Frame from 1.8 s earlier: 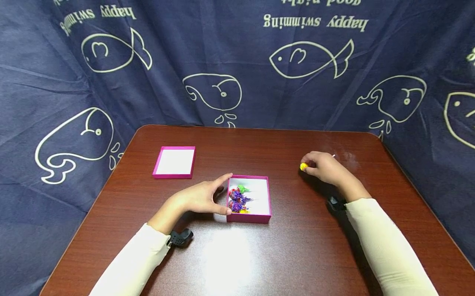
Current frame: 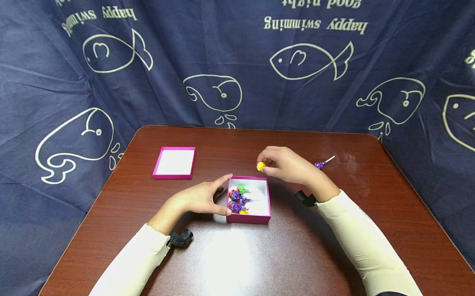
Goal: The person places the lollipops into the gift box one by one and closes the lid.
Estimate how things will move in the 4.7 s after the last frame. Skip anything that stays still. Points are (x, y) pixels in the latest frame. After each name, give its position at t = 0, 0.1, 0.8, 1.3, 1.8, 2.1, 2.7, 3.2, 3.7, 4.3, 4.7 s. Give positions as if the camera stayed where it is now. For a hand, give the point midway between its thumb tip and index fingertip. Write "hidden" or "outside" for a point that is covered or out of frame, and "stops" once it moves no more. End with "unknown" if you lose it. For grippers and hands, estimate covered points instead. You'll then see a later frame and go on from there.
yellow lollipop: (261, 166) (258, 167) (242, 180) (237, 185) stops
right hand: (265, 167) (262, 169) (246, 181) (242, 185) (241, 188) (242, 189) (240, 188) (239, 189) (241, 189) (248, 184) (268, 167)

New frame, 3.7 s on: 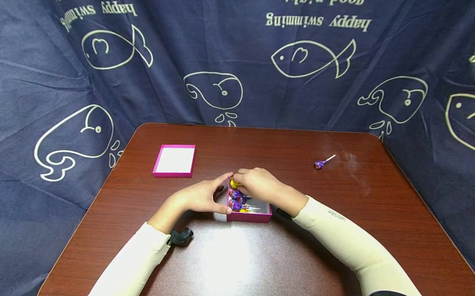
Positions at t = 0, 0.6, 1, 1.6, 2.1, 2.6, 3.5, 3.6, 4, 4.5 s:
purple lollipop: (321, 164) (321, 164) (321, 164) (320, 164) (320, 164) (320, 164) (270, 162) (264, 165) (247, 175) (241, 184)
right hand: (241, 187) (248, 182) (268, 166) (316, 161) (322, 165) (322, 165) (273, 164) (268, 167) (251, 178) (243, 186)

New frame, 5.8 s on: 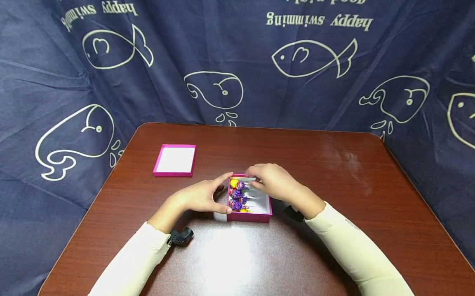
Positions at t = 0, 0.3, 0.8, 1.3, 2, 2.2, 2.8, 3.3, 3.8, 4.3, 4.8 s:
pink gift box lid: (175, 160) (175, 160) (175, 160) (175, 160) (175, 160) (175, 160) (175, 160) (175, 159) (189, 135) (222, 128) (238, 139)
right hand: (252, 182) (260, 175) (270, 165) (255, 150) (219, 140) (210, 139) (194, 150) (192, 155) (208, 131) (243, 119) (257, 140)

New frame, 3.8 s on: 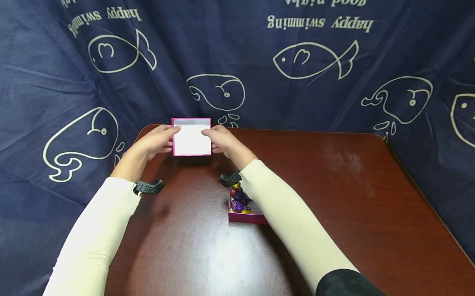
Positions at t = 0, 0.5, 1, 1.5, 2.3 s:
pink gift box lid: (191, 136) (223, 130) (239, 141) (253, 160) (255, 187)
left hand: (183, 130) (208, 121) (225, 140) (237, 170) (239, 199)
right hand: (210, 133) (245, 121) (259, 142) (274, 170) (278, 203)

